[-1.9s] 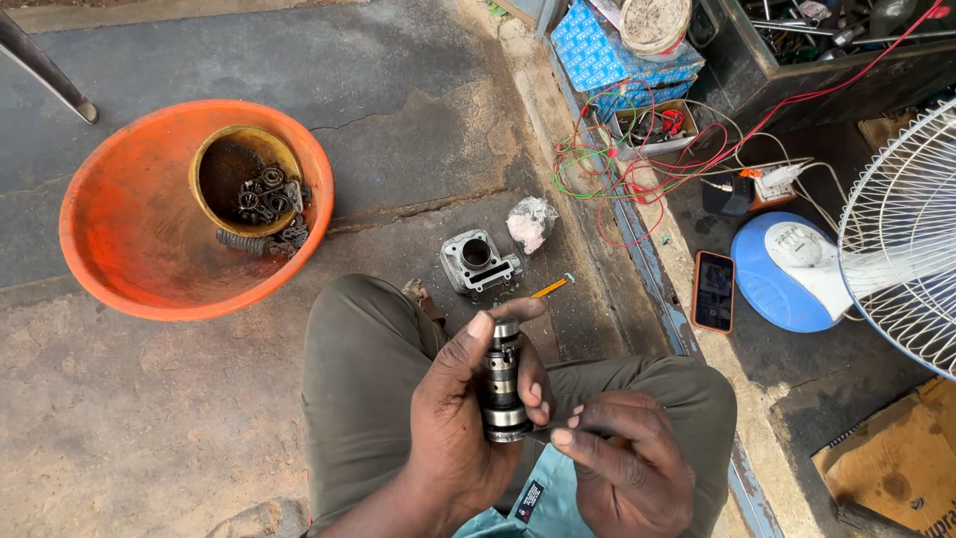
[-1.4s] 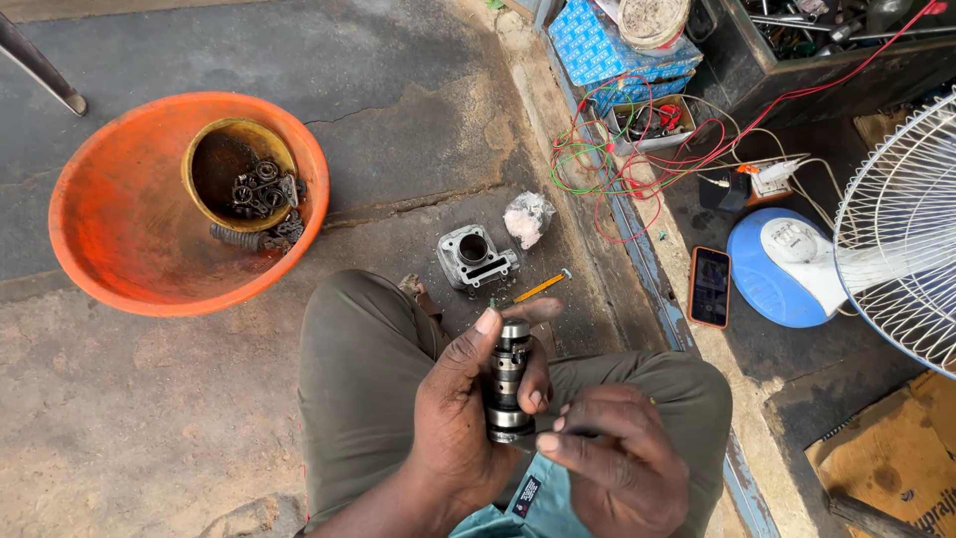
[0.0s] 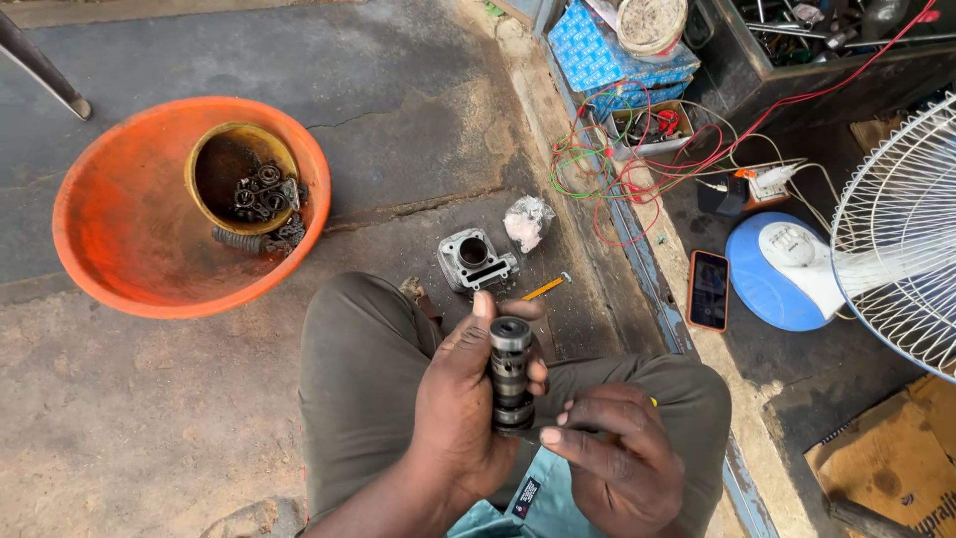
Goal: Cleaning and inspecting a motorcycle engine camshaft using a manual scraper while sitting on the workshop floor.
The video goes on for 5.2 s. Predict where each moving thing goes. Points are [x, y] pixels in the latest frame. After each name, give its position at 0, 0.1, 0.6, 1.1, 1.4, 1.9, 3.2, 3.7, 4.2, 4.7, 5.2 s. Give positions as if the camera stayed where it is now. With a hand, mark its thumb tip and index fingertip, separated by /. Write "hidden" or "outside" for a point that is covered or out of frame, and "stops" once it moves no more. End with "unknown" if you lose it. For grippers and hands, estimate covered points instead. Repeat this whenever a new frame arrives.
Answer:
steel camshaft: [511, 375] [509, 374] [516, 374] [506, 371] [507, 367] [509, 369] [504, 368] [499, 366] [507, 398] [454, 365] [449, 365]
yellow utility knife: [595, 432] [597, 420] [584, 429] [582, 421] [582, 418] [582, 420] [578, 412] [593, 406] [566, 382] [436, 299] [445, 307]
blue and white table fan: [869, 259] [869, 259] [869, 259] [869, 259] [869, 259] [869, 259] [869, 259] [869, 259] [869, 259] [869, 259] [833, 257]
left hand: [475, 301]/[531, 312] [459, 296]/[535, 314] [487, 300]/[547, 297] [472, 300]/[523, 291] [466, 300]/[522, 284] [472, 301]/[535, 297] [483, 303]/[512, 272] [464, 303]/[520, 283] [542, 403]/[550, 367] [453, 318]/[466, 325] [458, 326]/[472, 335]
right hand: [554, 431]/[550, 429] [553, 426]/[548, 430] [542, 427]/[548, 419] [548, 424]/[556, 413] [552, 423]/[559, 411] [540, 426]/[548, 414] [560, 413]/[563, 404] [535, 408]/[540, 401] [600, 334]/[606, 312] [674, 296]/[710, 295] [783, 310]/[845, 360]

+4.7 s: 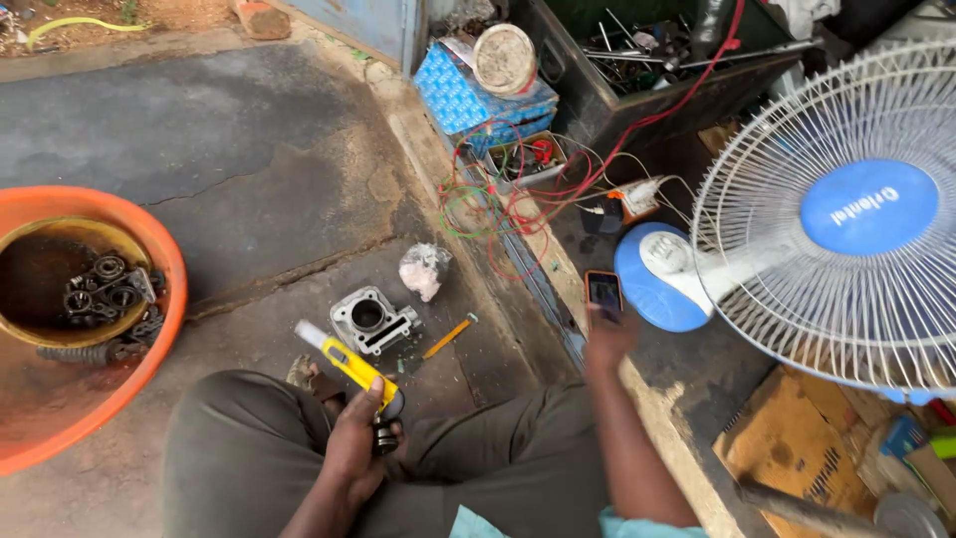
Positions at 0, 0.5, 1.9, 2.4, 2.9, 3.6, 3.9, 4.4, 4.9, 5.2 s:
steel camshaft: [384, 435] [379, 434] [387, 435] [389, 430] [389, 439] [389, 401] [381, 393] stops
yellow utility knife: [353, 366] [365, 370] [376, 368] [381, 367] [378, 369] [463, 373] [433, 420] [451, 429] stops
blue and white table fan: [769, 250] [743, 288] [762, 281] [767, 288] [745, 269] stops
left hand: [374, 384]/[391, 386] [382, 389]/[400, 393] [395, 386]/[412, 395] [397, 381]/[414, 391] [396, 389]/[412, 397] [386, 368]/[405, 363] [371, 362]/[396, 346] [360, 358]/[385, 343] stops
right hand: [592, 307]/[624, 301] [687, 300]/[744, 337] [714, 300]/[734, 305] [712, 317]/[755, 323] [542, 374]/[549, 356] [459, 364]/[459, 343] [415, 424]/[405, 410] [404, 424]/[401, 413] [400, 427]/[396, 414] [397, 428]/[392, 414]

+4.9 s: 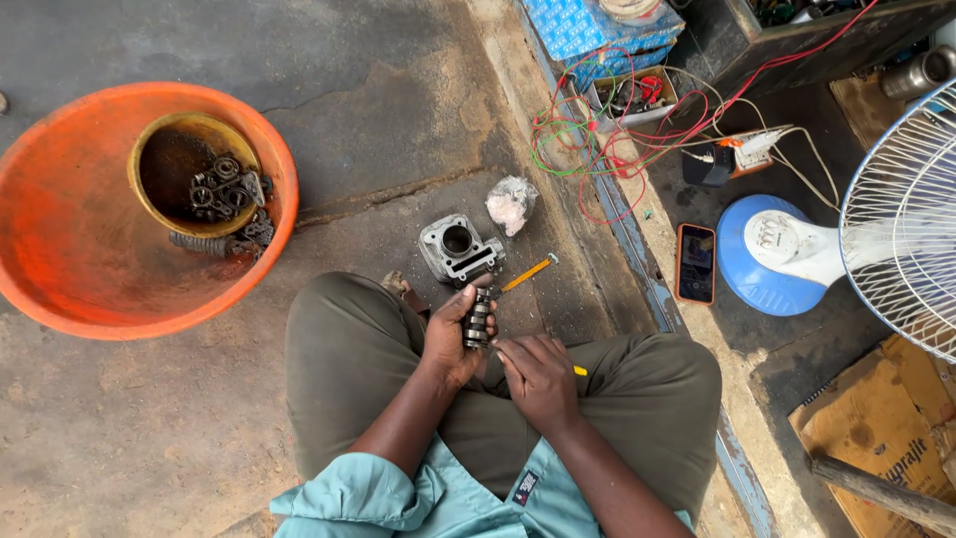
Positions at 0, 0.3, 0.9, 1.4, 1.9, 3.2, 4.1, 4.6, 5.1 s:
steel camshaft: [478, 317] [477, 318] [472, 319] [476, 320] [469, 312] [479, 328] [498, 344] [496, 344] [491, 339]
yellow utility knife: [550, 360] [549, 361] [549, 363] [551, 362] [563, 364] [575, 360] [545, 344] [551, 350] [564, 343]
left hand: [466, 288]/[487, 278] [464, 286]/[486, 278] [457, 287]/[482, 280] [469, 293]/[486, 283] [452, 286]/[477, 283] [476, 297]/[475, 311] [498, 306]/[494, 328] [495, 305]/[493, 326] [488, 301]/[487, 320]
right hand: [503, 356]/[500, 343] [499, 357]/[496, 342] [498, 358]/[497, 343] [500, 356]/[500, 344] [501, 357]/[499, 341] [511, 335]/[510, 321] [508, 360]/[514, 322] [505, 360]/[513, 325] [519, 359]/[515, 317]

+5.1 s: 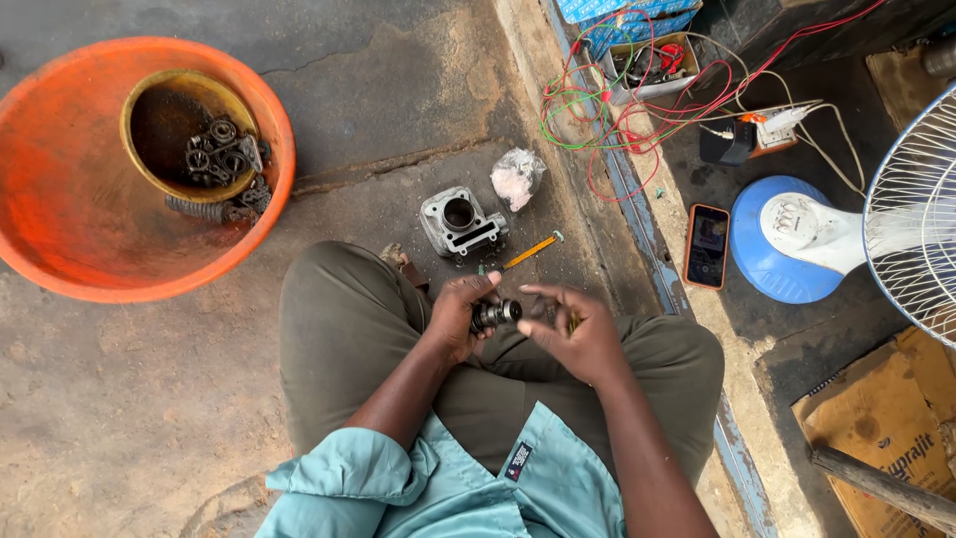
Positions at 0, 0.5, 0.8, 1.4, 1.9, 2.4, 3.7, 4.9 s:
steel camshaft: [496, 314] [499, 311] [497, 320] [543, 377] [569, 406] [568, 416] [564, 429] [548, 456]
yellow utility knife: [571, 321] [583, 367] [592, 402] [593, 427] [628, 435] [632, 449] [676, 442] [650, 503]
left hand: [494, 275]/[492, 294] [496, 273]/[497, 295] [487, 275]/[484, 302] [527, 427]/[523, 351] [537, 455]/[525, 382] [532, 467]/[523, 395] [535, 482]/[519, 405] [498, 491]/[523, 407]
right hand: [523, 336]/[521, 293] [528, 312]/[532, 282] [523, 331]/[527, 277] [593, 381]/[560, 346] [625, 418]/[595, 363] [623, 431]/[594, 372] [624, 455]/[633, 382] [549, 493]/[576, 431]

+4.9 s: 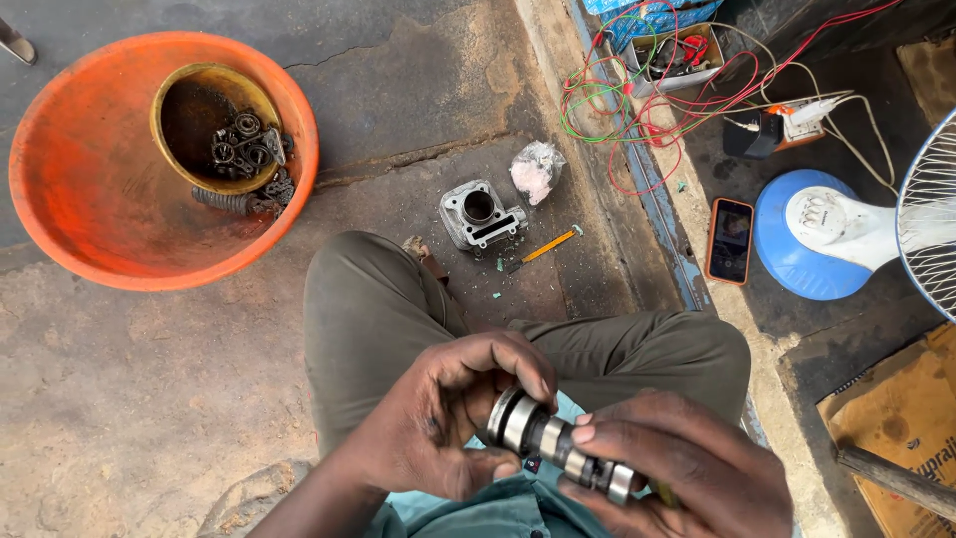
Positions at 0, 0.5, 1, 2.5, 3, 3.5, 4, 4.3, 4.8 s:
steel camshaft: [562, 445] [560, 445] [547, 441] [553, 401] [576, 425] [583, 425] [577, 424] [587, 426] [595, 433]
yellow utility knife: [665, 493] [666, 499] hidden [602, 431] [557, 438] [539, 448] [531, 451] [541, 444] [547, 446]
left hand: [512, 478]/[538, 397] [514, 473]/[538, 394] [501, 466]/[524, 388] [525, 457]/[528, 376] [565, 447]/[565, 377] [572, 445]/[563, 391] [579, 434]/[560, 387] [590, 437]/[567, 394] [597, 446]/[580, 404]
right hand: [562, 483]/[591, 420] [563, 488]/[588, 429] [547, 482]/[576, 419] [569, 435]/[580, 365] [587, 357]/[546, 331] [594, 387]/[565, 358] [585, 371]/[538, 365] [610, 388]/[540, 303] [603, 387]/[567, 279]

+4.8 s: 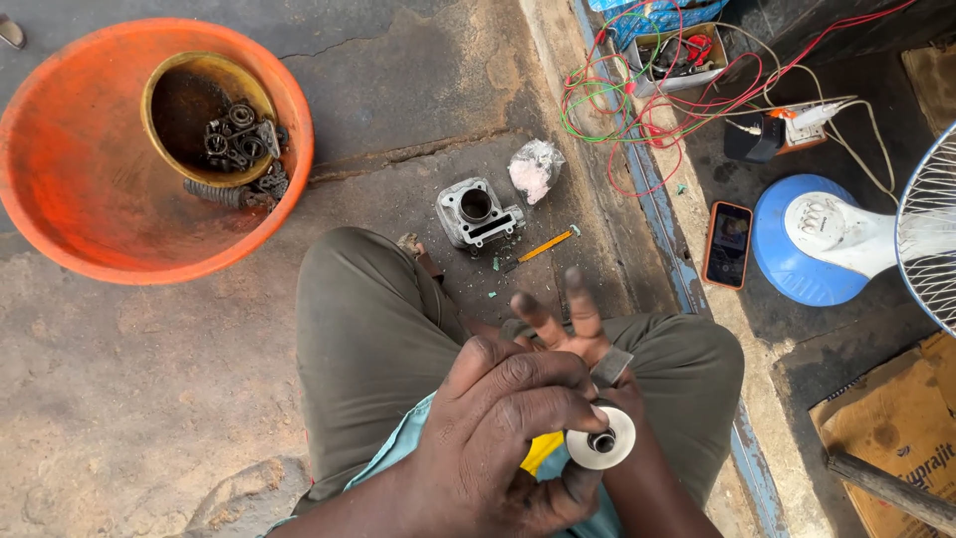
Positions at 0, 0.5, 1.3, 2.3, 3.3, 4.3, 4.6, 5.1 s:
steel camshaft: [599, 436] [577, 367] [531, 324] [535, 326] [544, 316] [535, 288] stops
yellow utility knife: [547, 444] [508, 372] [721, 337] [698, 310] [703, 295] [610, 344] [593, 353] [596, 342]
left hand: [600, 448]/[586, 407] [587, 403]/[558, 322] [506, 317]/[542, 304] [513, 318]/[541, 305] [530, 299]/[553, 298] [524, 269]/[543, 284] [524, 273]/[543, 285] [520, 271]/[535, 276]
right hand: [606, 386]/[570, 275] [522, 347]/[521, 305] [705, 363]/[683, 343] [588, 316]/[611, 296] [596, 289]/[617, 272] [553, 298]/[568, 297] stops

